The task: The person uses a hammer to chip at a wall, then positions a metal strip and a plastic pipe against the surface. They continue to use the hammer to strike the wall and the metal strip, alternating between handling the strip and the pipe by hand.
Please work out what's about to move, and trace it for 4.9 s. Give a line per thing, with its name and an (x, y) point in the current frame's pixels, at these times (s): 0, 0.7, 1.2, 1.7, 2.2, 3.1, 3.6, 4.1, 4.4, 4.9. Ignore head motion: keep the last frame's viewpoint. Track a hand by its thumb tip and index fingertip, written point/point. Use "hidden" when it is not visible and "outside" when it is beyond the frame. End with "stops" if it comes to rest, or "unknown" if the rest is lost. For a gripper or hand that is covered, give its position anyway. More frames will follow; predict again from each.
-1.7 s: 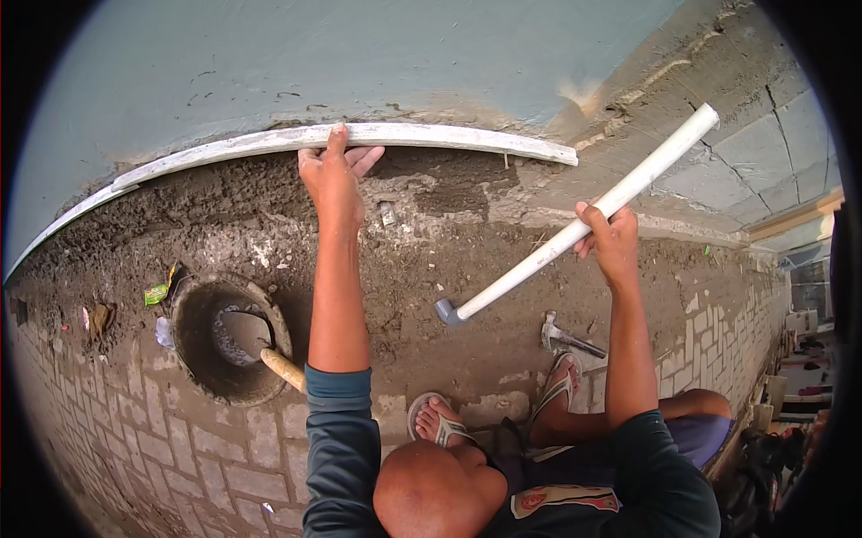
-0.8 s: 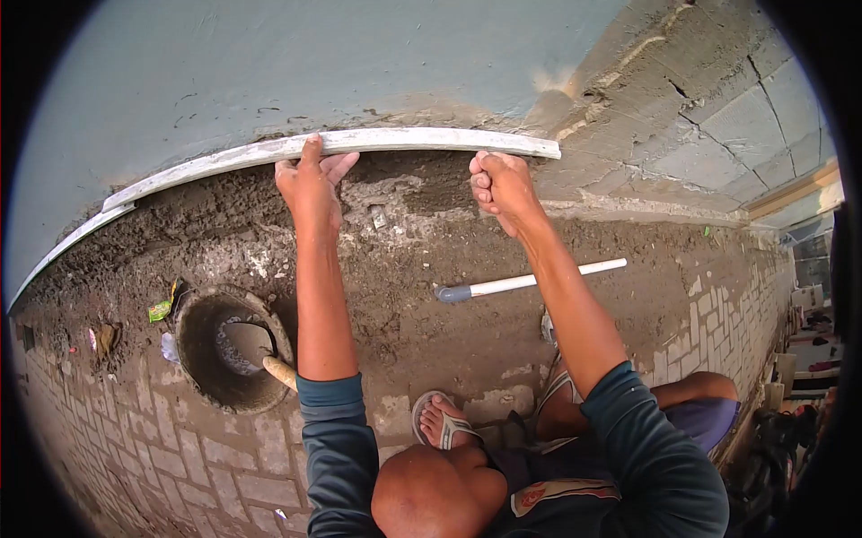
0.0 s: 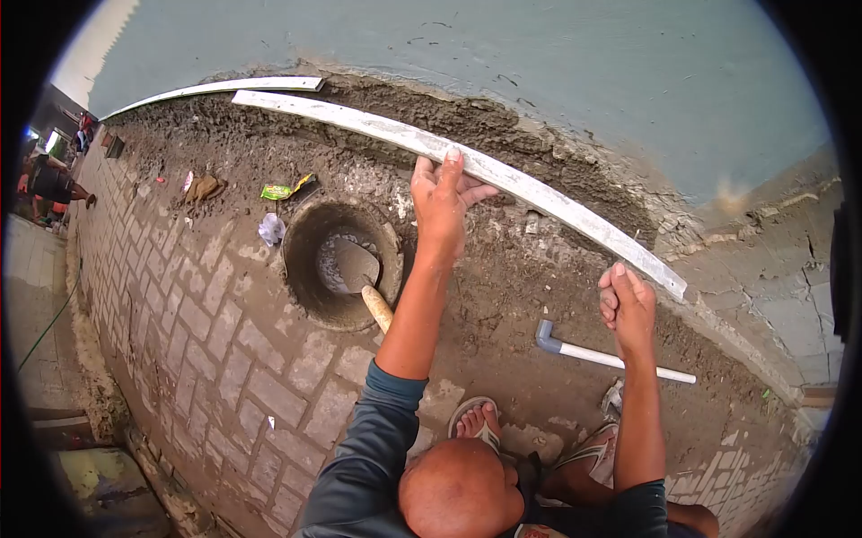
long metal strip: (458, 157) (421, 102) (447, 109) (447, 111) (410, 98) (382, 94) stops
white PVC pipe with gray elbow: (613, 360) (613, 360) (613, 360) (613, 360) (615, 362) (685, 304) (662, 167) (619, 135) (607, 126) (605, 123)
left hand: (457, 146)/(459, 149) (388, 85)/(396, 95) (445, 98)/(439, 103) (442, 100)/(441, 103) (419, 91)/(422, 93) (370, 82)/(375, 85) stops
right hand: (619, 260)/(605, 283) (545, 160)/(536, 176) (546, 158)/(537, 174) (573, 218)/(561, 232) (636, 355)/(637, 364) (716, 290)/(714, 290) (624, 160)/(649, 164) (583, 131)/(620, 135) (572, 123)/(610, 124) (569, 121)/(606, 119)

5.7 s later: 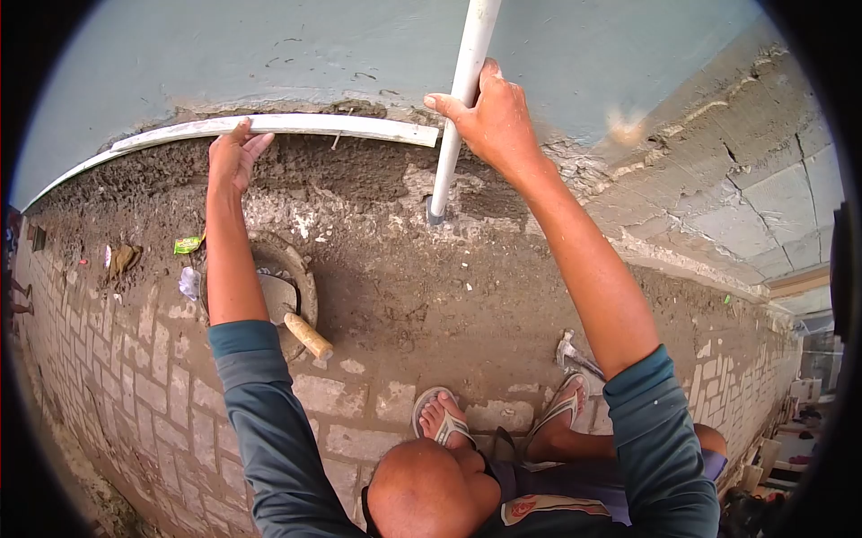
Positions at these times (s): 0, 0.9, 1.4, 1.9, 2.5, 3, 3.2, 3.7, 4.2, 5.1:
long metal strip: (263, 124) (243, 195) (248, 196) (257, 207) (245, 196) (342, 148) (353, 145) (358, 172) stops
white PVC pipe with gray elbow: (466, 81) (615, 185) (604, 187) (590, 186) (581, 196) stops
left hand: (245, 115)/(252, 117) (209, 187)/(212, 178) (284, 214)/(268, 194) (282, 213)/(268, 196) (291, 214)/(276, 196) (346, 210)/(352, 169) (359, 203)/(361, 171) (450, 374)/(444, 372) (475, 364)/(474, 354) (504, 294)/(505, 297)
right hand: (428, 96)/(466, 87) (592, 176)/(605, 175) (575, 196)/(579, 194) (560, 196)/(575, 181) (622, 198)/(644, 181) (622, 189)/(647, 166) (595, 204)/(617, 160) (625, 339)/(621, 317) (585, 316)/(586, 311) (557, 325)/(557, 314)

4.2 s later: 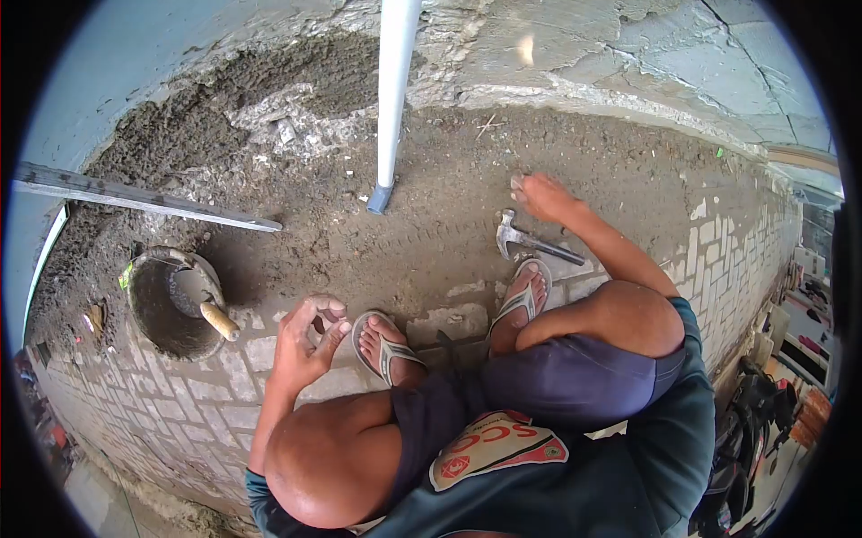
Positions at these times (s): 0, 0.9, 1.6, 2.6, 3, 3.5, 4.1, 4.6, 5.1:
long metal strip: (148, 200) (148, 200) (148, 200) (67, 251) (62, 251) (50, 262) (50, 262) (92, 129) (90, 195)
claw hammer: (532, 242) (532, 242) (468, 239) (356, 235) (354, 234) (341, 222) (302, 129) (266, 120) (277, 173)
small metal nail: hidden hidden hidden (30, 265) (32, 266) (37, 322) (261, 176) hidden hidden
left hand: (345, 319)/(339, 308) (379, 208)/(387, 207) (283, 150)/(289, 143) (42, 241)/(35, 241) (51, 241)/(42, 248) (42, 312)/(49, 297) (253, 174)/(263, 166) (81, 202)/(90, 179) (68, 279)/(68, 277)
right hand: (521, 194)/(523, 186) (473, 221)/(473, 204) (492, 265)/(506, 238) (368, 252)/(382, 231) (368, 249)/(384, 231) (354, 240)/(368, 219) (295, 172)/(311, 180) (255, 163)/(278, 174) (275, 207)/(308, 216)

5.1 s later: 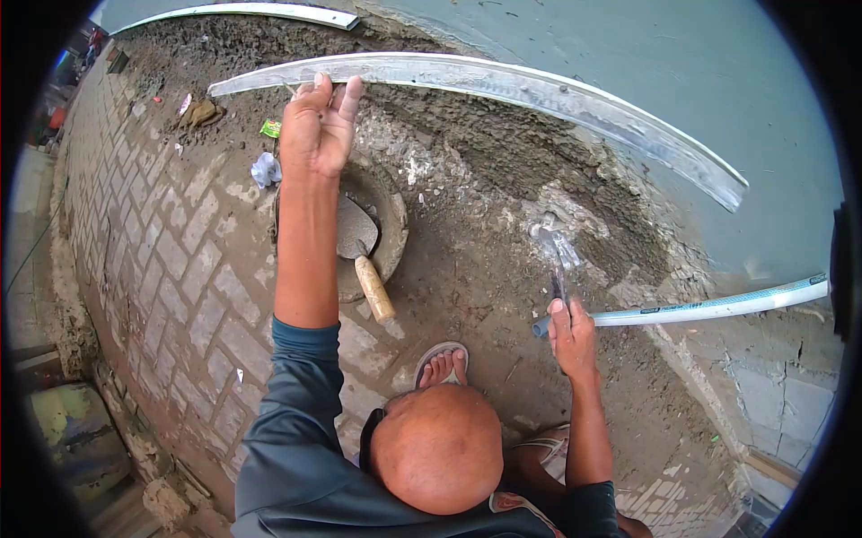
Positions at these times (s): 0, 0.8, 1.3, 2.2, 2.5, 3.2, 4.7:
long metal strip: (444, 73) (314, 162) stops
claw hammer: (556, 266) (546, 268) (572, 250) (566, 262) (563, 258) (511, 268) (527, 258)
small metal nail: hidden (369, 172) (519, 230) (537, 235) (540, 235) (528, 227) hidden
left hand: (322, 73)/(320, 70) (381, 132)/(385, 157) (521, 242)/(525, 242) (536, 231)/(541, 232) (535, 231)/(539, 232) (525, 215)/(532, 219) (532, 213)/(538, 218)
right hand: (558, 297)/(558, 319) (547, 293)/(547, 316) (565, 276)/(551, 293) (560, 287)/(550, 303) (561, 284)/(557, 301) (531, 288)/(553, 286) (532, 286)/(556, 289)

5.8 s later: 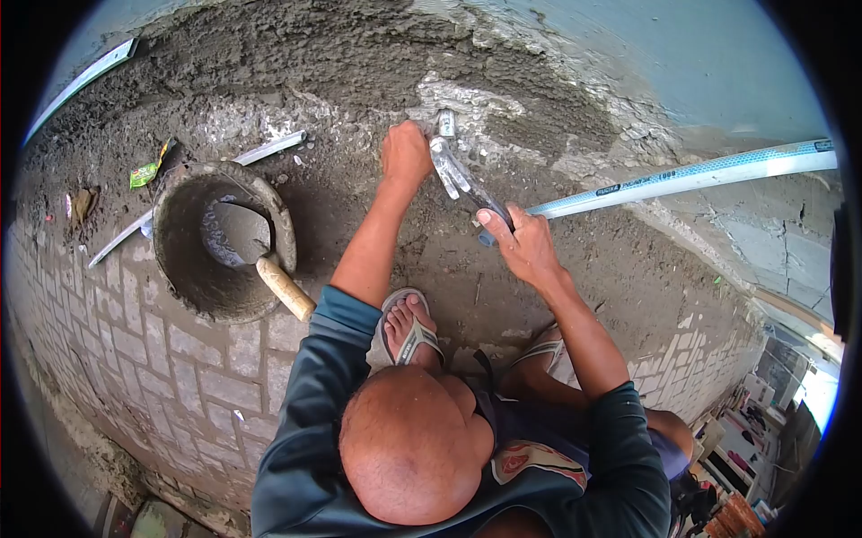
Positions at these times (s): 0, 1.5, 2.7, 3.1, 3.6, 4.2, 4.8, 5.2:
claw hammer: (465, 186) (495, 156) (511, 160) (516, 156) (517, 155) (522, 158) (502, 165) (521, 183)
small metal nail: hidden (470, 129) (484, 171) (476, 136) (482, 153) (485, 131) (479, 139) (480, 136)
left hand: (425, 136)/(420, 137) (464, 118)/(468, 120) (482, 159)/(482, 158) (469, 125)/(470, 127) (469, 146)/(473, 144) (468, 125)/(474, 125) stops
right hand: (481, 213)/(506, 210) (496, 190)/(497, 215) (511, 194)/(499, 223) (515, 192)/(502, 221) (517, 191)/(503, 220) (515, 196)/(501, 220) (504, 197)/(492, 223) (503, 205)/(489, 230)

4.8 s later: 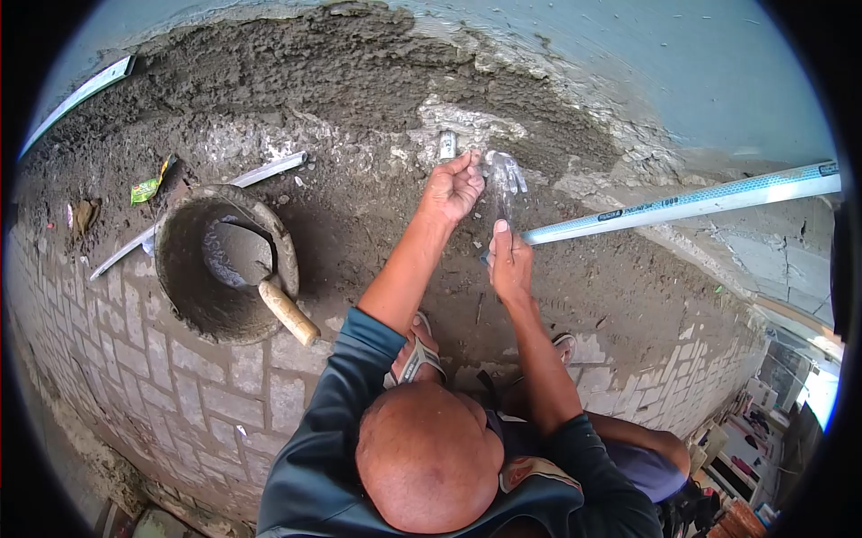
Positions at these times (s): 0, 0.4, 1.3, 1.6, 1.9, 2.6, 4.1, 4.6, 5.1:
claw hammer: (504, 188) (522, 207) (532, 192) (500, 180) (493, 177) (503, 180) (507, 189) (503, 210) (515, 213)
small metal nail: (481, 160) (481, 158) (486, 160) (474, 147) (471, 145) hidden hidden (477, 165) (477, 161)
left hand: (467, 149)/(473, 148) (467, 150)/(472, 150) (470, 151)/(474, 151) (466, 141)/(470, 141) (464, 140)/(468, 139) (445, 146)/(447, 148) (469, 180)/(468, 183) (471, 153)/(474, 154) (470, 152)/(473, 152)
right hand: (505, 222)/(494, 246) (505, 229)/(490, 253) (522, 228)/(503, 249) (500, 219)/(493, 243) (501, 215)/(494, 240) (502, 222)/(490, 249) (504, 226)/(492, 249) (496, 241)/(482, 251) (503, 241)/(483, 254)

